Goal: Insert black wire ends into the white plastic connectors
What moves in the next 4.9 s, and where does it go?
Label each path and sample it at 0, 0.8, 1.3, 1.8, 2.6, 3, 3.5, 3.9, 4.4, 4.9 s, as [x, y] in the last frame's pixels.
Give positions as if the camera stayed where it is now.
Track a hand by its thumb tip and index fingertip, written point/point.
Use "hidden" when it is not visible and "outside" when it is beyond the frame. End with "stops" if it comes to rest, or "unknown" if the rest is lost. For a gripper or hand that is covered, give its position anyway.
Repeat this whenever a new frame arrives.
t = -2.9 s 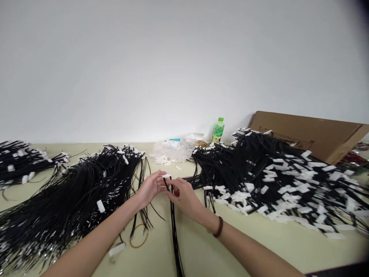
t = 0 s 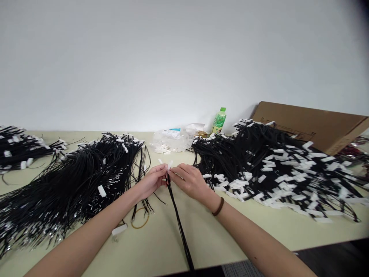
bundle of black wires: [180, 224] [180, 221] [184, 218] [183, 216] [182, 214] [182, 215] [181, 219] stops
right hand: [173, 175]/[170, 174] [172, 176]/[170, 173] [190, 156]/[186, 155] unknown

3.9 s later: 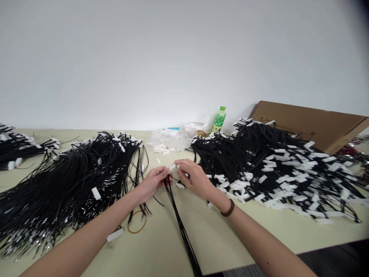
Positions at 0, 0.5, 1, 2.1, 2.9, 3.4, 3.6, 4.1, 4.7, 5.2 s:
bundle of black wires: [180, 225] [181, 224] [181, 222] [180, 221] [181, 216] stops
white plastic connector: [172, 168] [171, 166] [172, 166] [168, 163] [164, 159] stops
left hand: [172, 170]/[170, 176] [171, 168]/[170, 174] [170, 168]/[169, 173] [168, 165]/[168, 170] [164, 163]/[165, 166] stops
right hand: [179, 171]/[179, 176] [177, 171]/[174, 167] [172, 179]/[169, 178] [214, 141]/[213, 143] [184, 165]/[185, 170] [183, 166]/[185, 171] [184, 165]/[186, 171] [183, 166]/[185, 172] stops

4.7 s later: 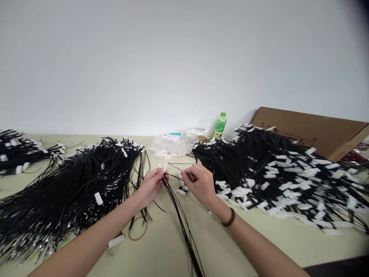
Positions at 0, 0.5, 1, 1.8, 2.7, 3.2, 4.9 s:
white plastic connector: [165, 165] [166, 166] [170, 170] [173, 172] [171, 168] [171, 169] [167, 167]
left hand: [166, 169]/[167, 172] [167, 169]/[166, 174] [170, 172]/[170, 179] [172, 175]/[171, 181] [171, 173]/[171, 177] [171, 173]/[170, 178] [168, 170]/[167, 174]
right hand: [184, 171]/[186, 178] [184, 172]/[185, 180] [183, 171]/[183, 174] [181, 174]/[182, 178] [173, 182]/[173, 182] [173, 183]/[172, 183] [217, 148]/[215, 142]

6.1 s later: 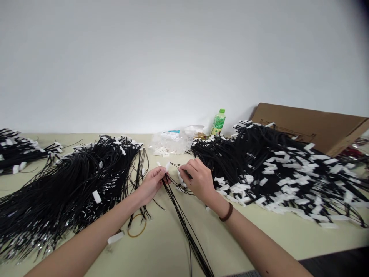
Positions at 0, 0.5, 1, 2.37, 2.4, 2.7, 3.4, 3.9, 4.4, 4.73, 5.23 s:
white plastic connector: [167, 165] [171, 169] [172, 170] [173, 170] [172, 170] [173, 171] [169, 168] [171, 167] [170, 166] [168, 166] [167, 165]
right hand: [181, 168]/[182, 172] [179, 172]/[180, 175] [179, 173]/[181, 178] [179, 173]/[181, 178] [179, 173]/[181, 178] [179, 173]/[181, 178] [173, 184]/[168, 179] [171, 181]/[168, 179] [174, 179]/[167, 178] [192, 156]/[188, 158] [197, 155]/[191, 153]

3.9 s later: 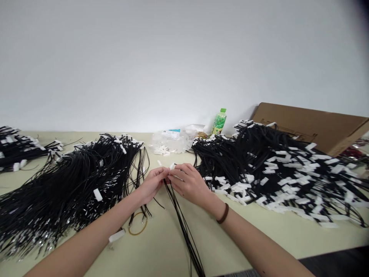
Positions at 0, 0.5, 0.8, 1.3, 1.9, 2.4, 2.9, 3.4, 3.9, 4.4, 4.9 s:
white plastic connector: [172, 166] [171, 165] [170, 165] [168, 164] [164, 162] [163, 161] [164, 163] [164, 162] [165, 162] [166, 163] [168, 164]
left hand: [172, 170]/[172, 175] [171, 168]/[170, 175] [171, 168]/[170, 173] [169, 167]/[169, 171] [165, 165]/[165, 169] [165, 164]/[165, 168] [166, 165]/[165, 169] [166, 165]/[166, 169] [165, 166]/[166, 168] [167, 166]/[167, 170] [168, 167]/[168, 171]
right hand: [172, 180]/[169, 178] [175, 178]/[168, 176] [193, 155]/[190, 157] [198, 154]/[193, 152] [186, 164]/[187, 167] [186, 164]/[187, 167] [185, 164]/[184, 165] [198, 154]/[195, 153] [201, 154]/[198, 153] [201, 153]/[198, 151] [199, 156]/[194, 152]

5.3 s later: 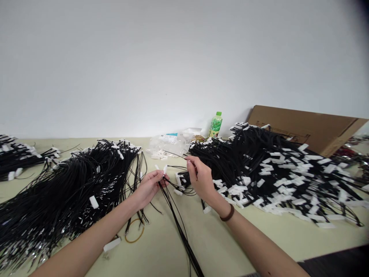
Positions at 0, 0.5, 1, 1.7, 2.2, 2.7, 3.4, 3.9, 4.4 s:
right hand: [190, 163]/[184, 160] [182, 169]/[176, 166] [182, 169]/[176, 166] [180, 171]/[174, 169] [179, 173]/[174, 170] [179, 174]/[174, 170] [179, 174]/[174, 170] [184, 169]/[178, 164] [188, 168]/[181, 163]

